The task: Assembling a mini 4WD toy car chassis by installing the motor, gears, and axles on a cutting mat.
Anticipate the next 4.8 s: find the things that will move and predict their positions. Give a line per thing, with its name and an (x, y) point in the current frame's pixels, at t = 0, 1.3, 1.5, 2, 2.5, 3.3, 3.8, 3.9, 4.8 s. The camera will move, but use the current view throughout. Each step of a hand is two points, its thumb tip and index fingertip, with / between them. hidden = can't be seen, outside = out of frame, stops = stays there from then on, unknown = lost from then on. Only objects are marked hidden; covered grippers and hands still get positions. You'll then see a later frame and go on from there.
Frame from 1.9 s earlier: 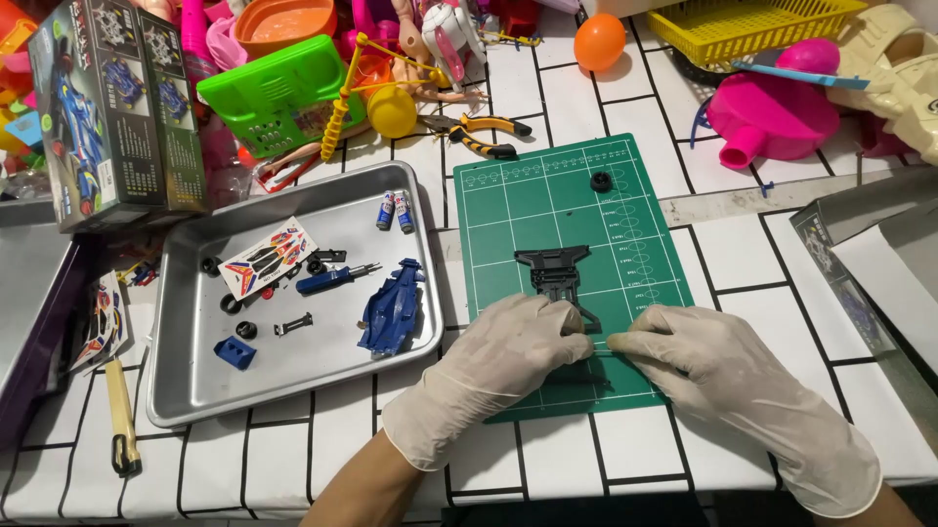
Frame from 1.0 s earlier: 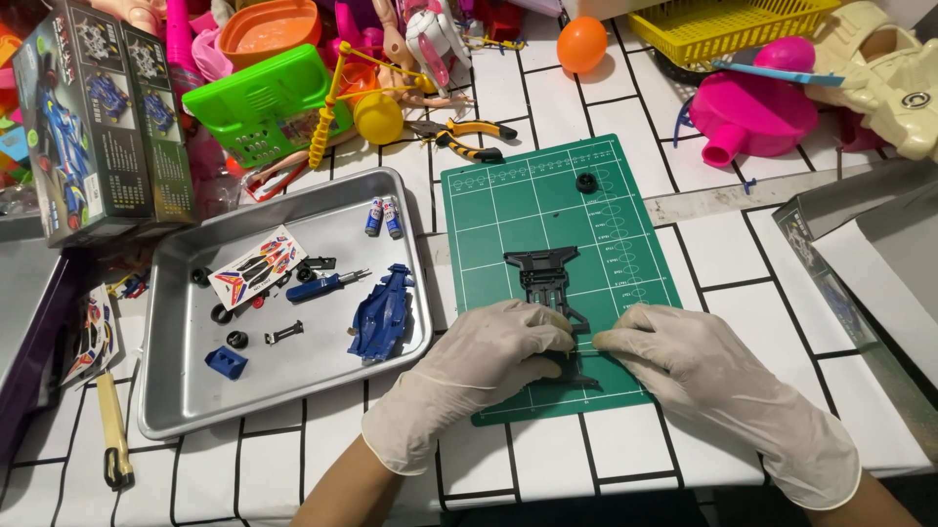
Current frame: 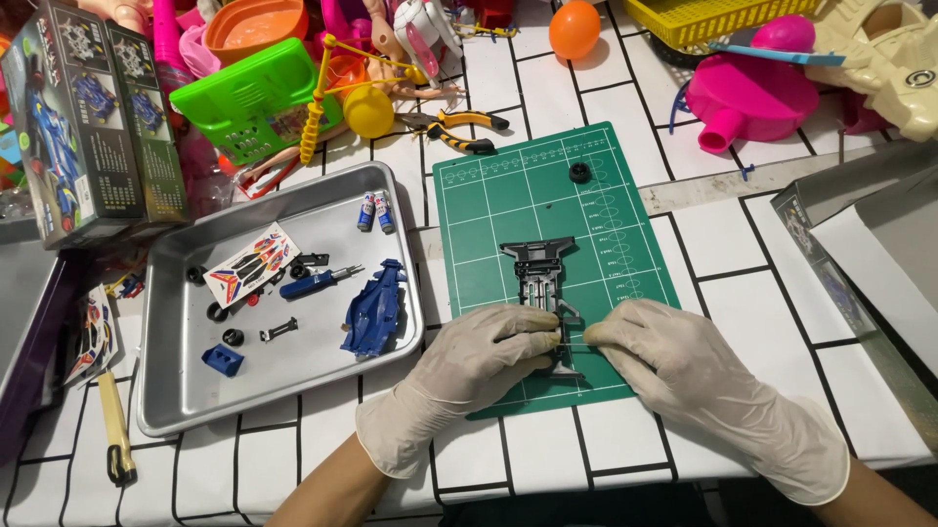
black toy car chassis with motor: (541, 299) (538, 301) (536, 303) (536, 300) (530, 297) (533, 295) (539, 297) (538, 281) (549, 269)
metal axle with black wheel: (577, 340) (564, 344) (562, 344) (562, 343) (559, 339) (565, 334) (567, 336) (568, 331) (576, 325)
left hand: (552, 353)/(555, 339) (543, 344)/(554, 345) (543, 346)/(552, 343) (541, 343)/(554, 336) (535, 338)/(551, 331) (550, 346)/(546, 310) (534, 324)/(486, 267) (541, 317)/(484, 261) (571, 331)/(565, 293)
right hand: (603, 343)/(589, 339) (581, 337)/(568, 346) (584, 338)/(563, 345) (578, 333)/(554, 335) (585, 327)/(565, 334) (580, 326)/(565, 336) (582, 328)/(567, 337) (585, 325)/(571, 332) (600, 319)/(576, 319)

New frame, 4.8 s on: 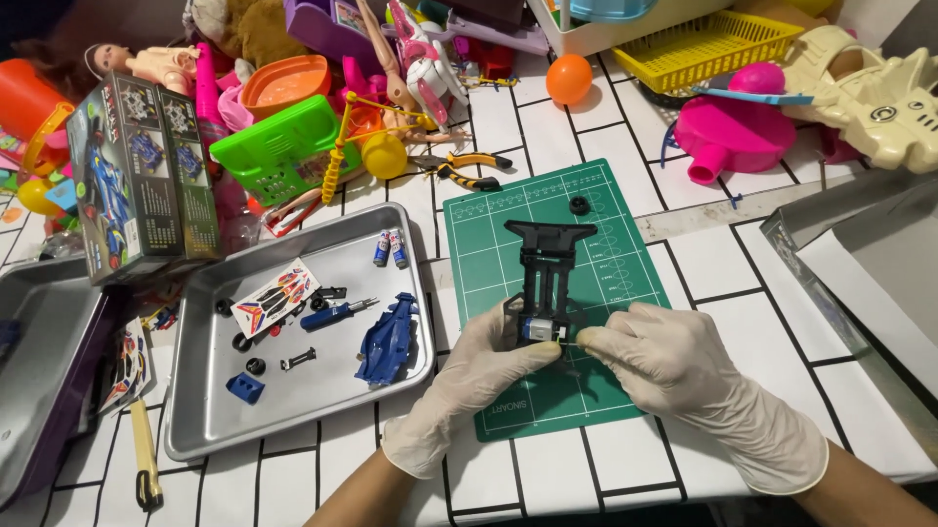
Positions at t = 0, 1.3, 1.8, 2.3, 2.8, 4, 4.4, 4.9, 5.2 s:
black toy car chassis with motor: (547, 293) (546, 300) (541, 298) (541, 296) (525, 293) (514, 291) (512, 290) (519, 294) (521, 293)
metal axle with black wheel: (573, 344) (570, 349) (576, 345) (583, 341) (591, 336) (593, 330) (591, 329) (587, 334) (586, 335)
left hand: (569, 350)/(563, 315) (575, 354)/(560, 325) (568, 354)/(557, 319) (560, 343)/(554, 311) (543, 343)/(534, 301) (536, 341)/(520, 298) (535, 339)/(518, 300) (541, 344)/(526, 302) (543, 344)/(527, 300)
right hand: (595, 338)/(573, 338) (582, 341)/(568, 349) (582, 336)/(563, 337) (582, 338)/(567, 337) (594, 358)/(584, 318) (603, 351)/(591, 317) (601, 348)/(586, 321) (597, 349)/(580, 331) (594, 352)/(577, 330)

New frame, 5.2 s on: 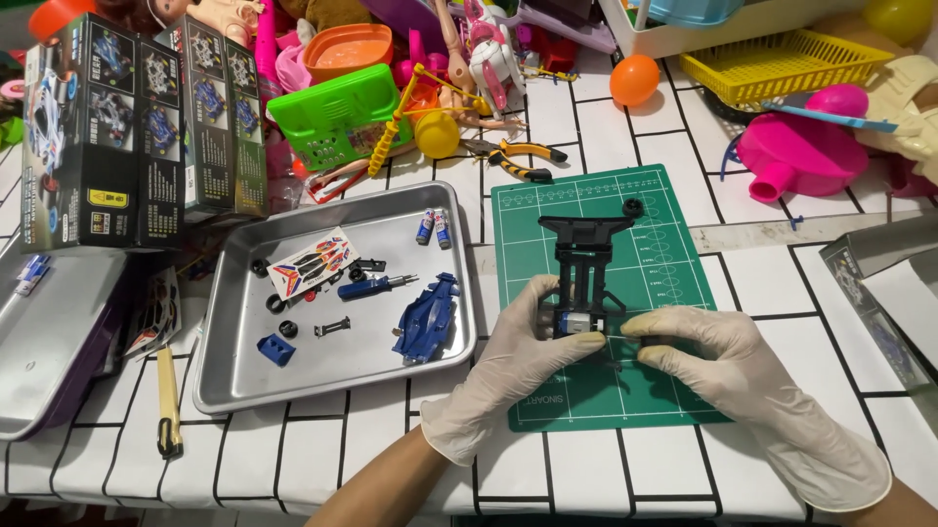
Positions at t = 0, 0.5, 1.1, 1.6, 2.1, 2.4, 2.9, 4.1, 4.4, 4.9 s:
left hand: (602, 341)/(584, 296) (587, 312)/(578, 294) (599, 334)/(580, 293) (604, 337)/(585, 295) (606, 341)/(589, 296) (618, 345)/(589, 296) (590, 317)/(583, 293) (603, 340)/(587, 298) (603, 339)/(586, 298) (572, 312)/(589, 295)
right hand: (643, 357)/(627, 333) (647, 346)/(632, 317) (642, 347)/(629, 320) (642, 350)/(627, 327) (636, 355)/(623, 329) (630, 350)/(623, 324) (632, 353)/(622, 323) (627, 361)/(617, 326) (622, 358)/(614, 326) (629, 353)/(626, 320)

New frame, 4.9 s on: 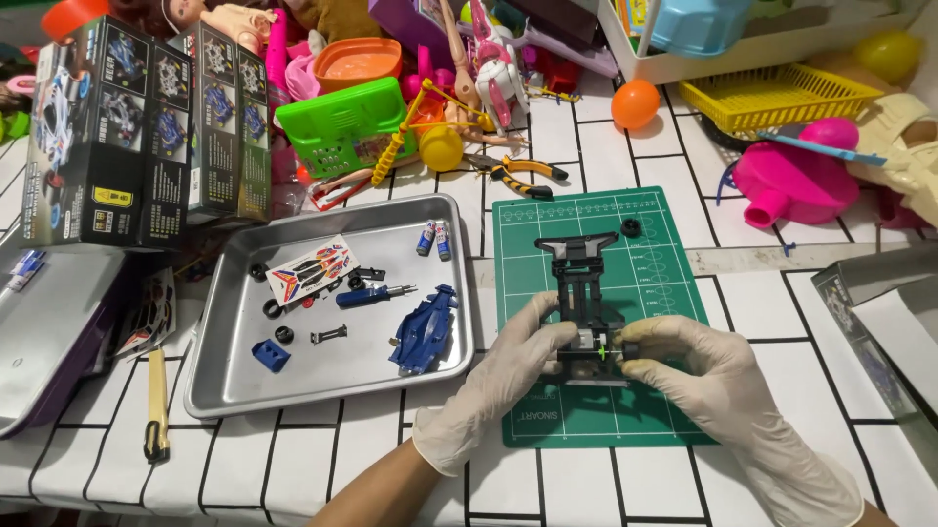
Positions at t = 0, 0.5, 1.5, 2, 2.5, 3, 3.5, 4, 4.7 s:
left hand: (573, 327)/(589, 311) (576, 332)/(589, 316) (595, 358)/(584, 313) (598, 359)/(585, 315) (601, 356)/(588, 315) (599, 357)/(588, 314) (574, 331)/(582, 320) (577, 332)/(587, 312) (584, 334)/(591, 310)
right hand: (627, 370)/(625, 337) (629, 371)/(626, 344) (627, 377)/(624, 344) (619, 376)/(617, 346) (620, 375)/(616, 342) (622, 373)/(623, 337) (628, 366)/(631, 334) (629, 365)/(632, 333) (652, 336)/(646, 297)

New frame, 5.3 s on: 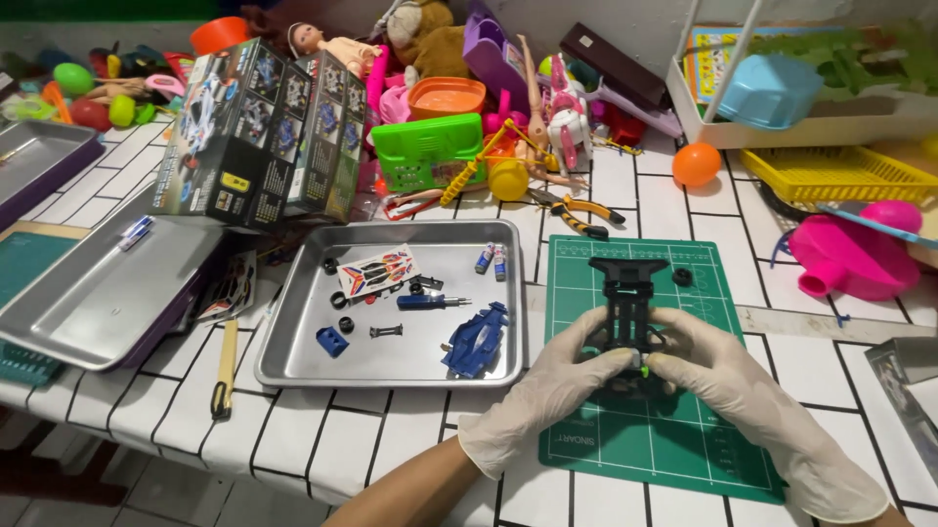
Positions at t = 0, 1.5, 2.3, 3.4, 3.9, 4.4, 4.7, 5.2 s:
black toy car chassis with motor: (627, 325) (669, 311) (665, 310) (674, 307) (684, 305) stops
small black wheel: (416, 287) (416, 287) (416, 287) hidden (595, 329) (634, 338) (636, 347) (637, 345)
left hand: (632, 348)/(637, 315) (644, 363)/(636, 340) (633, 355)/(634, 343) (415, 288)/(417, 283) (586, 340)/(599, 319) (645, 354)/(638, 323) (644, 360)/(645, 331) (644, 363)/(643, 332)
right hand: (647, 358)/(633, 314) (669, 332)/(652, 307) (657, 343)/(652, 317) (666, 334)/(663, 306) (673, 331)/(671, 303) (670, 346)/(674, 305) (668, 349)/(673, 308) (673, 341)/(671, 316)

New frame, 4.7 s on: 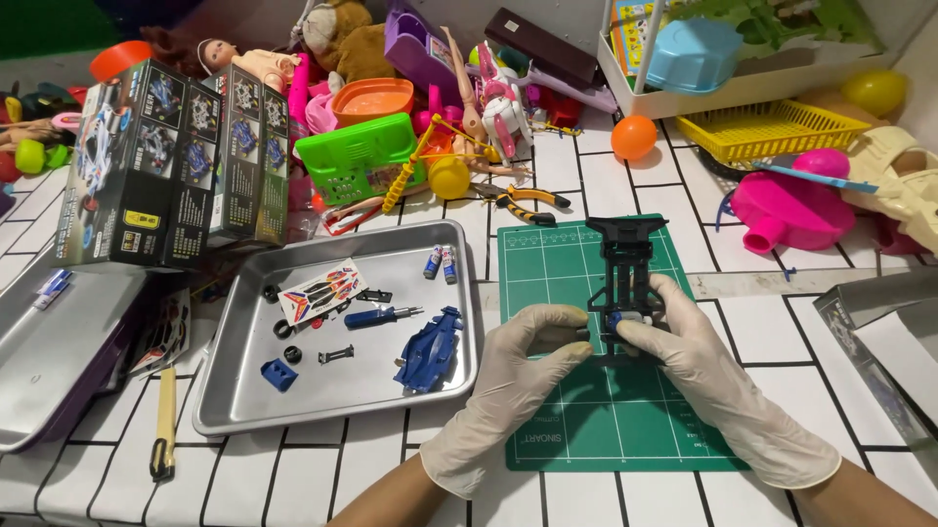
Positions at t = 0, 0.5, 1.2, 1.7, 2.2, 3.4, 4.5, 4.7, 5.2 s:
black toy car chassis with motor: (627, 288) (625, 291) (627, 289) (626, 290) (625, 292) (619, 293) (611, 295) (609, 297) (607, 303)
left hand: (591, 348)/(587, 317) (590, 352)/(586, 319) (588, 348)/(588, 323) (588, 349)/(588, 323) (588, 351)/(587, 325) (586, 349)/(585, 323) (578, 338)/(579, 323) stops
right hand: (617, 332)/(618, 289) (619, 323)/(615, 297) (620, 322)/(616, 300) (621, 321)/(615, 294) (619, 323)/(614, 293) (613, 323)/(608, 303) (639, 346)/(631, 284) stops

